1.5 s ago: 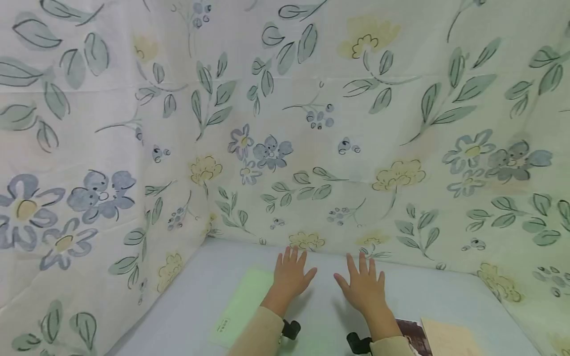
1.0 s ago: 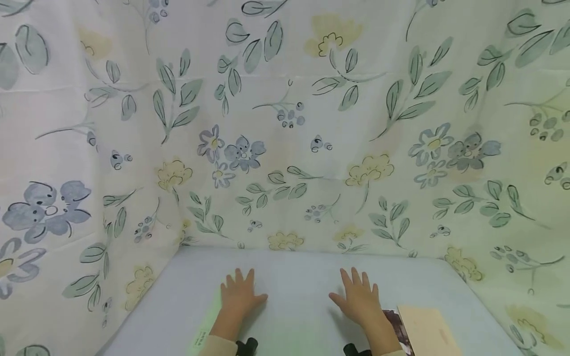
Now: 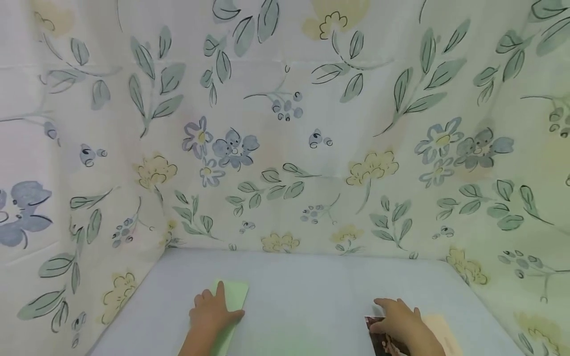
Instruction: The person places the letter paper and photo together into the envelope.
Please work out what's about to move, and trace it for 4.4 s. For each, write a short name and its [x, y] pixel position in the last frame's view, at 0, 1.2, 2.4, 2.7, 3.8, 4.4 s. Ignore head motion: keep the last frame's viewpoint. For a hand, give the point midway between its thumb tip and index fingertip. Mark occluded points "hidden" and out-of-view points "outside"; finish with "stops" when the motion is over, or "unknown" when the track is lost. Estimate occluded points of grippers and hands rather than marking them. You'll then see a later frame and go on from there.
light green envelope: [219, 318] [203, 327] [212, 319] [214, 321] [216, 319] [218, 318]
dark printed photo: [384, 338] [377, 330] [365, 327] [361, 332] [359, 310] [345, 310]
left hand: [230, 302] [231, 307] [236, 306] [238, 310] stops
right hand: [373, 318] [377, 328] [376, 313] [376, 308] [386, 308] [372, 310]

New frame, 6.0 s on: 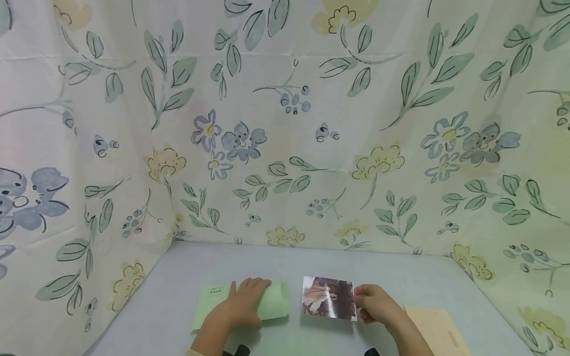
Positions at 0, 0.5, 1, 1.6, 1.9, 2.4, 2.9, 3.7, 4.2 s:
light green envelope: [241, 305] [243, 303] [245, 304] [249, 305] [250, 306] [256, 309] [258, 310] [260, 310] hidden
dark printed photo: [329, 298] [324, 297] [321, 297] [319, 299] [318, 303] [315, 305] [312, 307] stops
left hand: [264, 305] [266, 306] [268, 307] [272, 308] [275, 310] [280, 314] stops
right hand: [354, 303] [349, 302] [347, 302] [344, 302] [341, 300] [336, 302] [329, 303] [322, 300] [320, 299]

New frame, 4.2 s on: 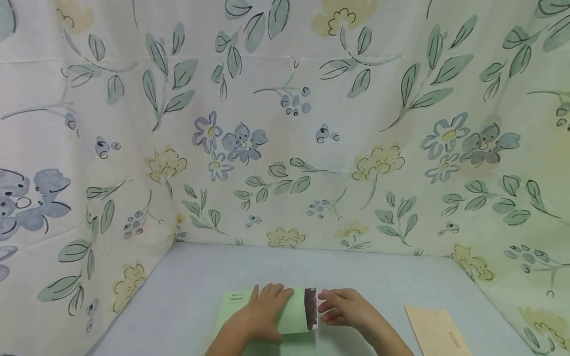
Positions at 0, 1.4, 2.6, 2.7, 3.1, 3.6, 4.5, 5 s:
right hand: [320, 300] [307, 308] [306, 299] [306, 299] [308, 301] [327, 296] [385, 291] [402, 298]

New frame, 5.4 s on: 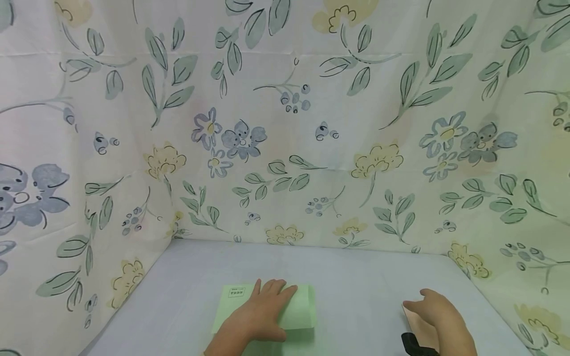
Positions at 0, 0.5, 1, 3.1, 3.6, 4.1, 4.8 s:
peach letter paper: [431, 331] [431, 331] [431, 330] hidden hidden [402, 302] [379, 288]

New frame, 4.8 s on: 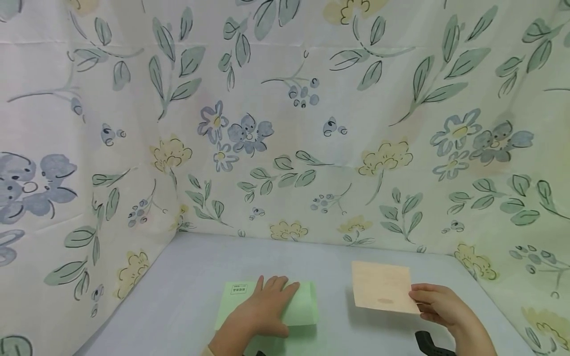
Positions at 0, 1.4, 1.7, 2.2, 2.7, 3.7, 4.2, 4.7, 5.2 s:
peach letter paper: [385, 288] [353, 289] [349, 290] [343, 290] [342, 294] [335, 298] stops
right hand: [410, 294] [381, 294] [376, 295] [371, 294] [368, 299] [354, 303] [342, 305] [338, 304] [344, 301]

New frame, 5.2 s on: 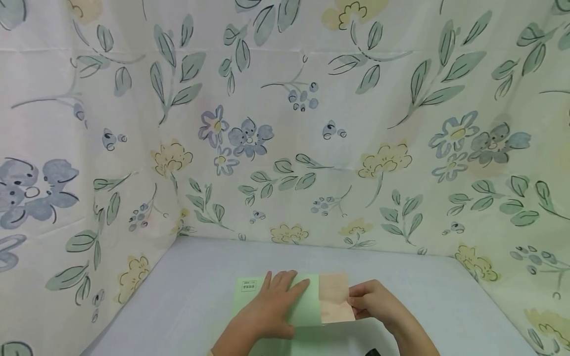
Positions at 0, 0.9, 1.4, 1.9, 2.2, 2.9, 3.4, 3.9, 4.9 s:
light green envelope: [277, 302] [278, 301] [281, 301] [282, 299] [280, 299] [281, 301] [284, 304] [288, 307] hidden
left hand: [301, 308] [303, 307] [304, 305] [306, 305] [304, 304] [304, 308] [307, 311] [311, 314] unknown
right hand: [345, 304] [337, 302] [343, 297] [332, 299] [333, 297] [331, 295] [329, 288] [321, 283] unknown

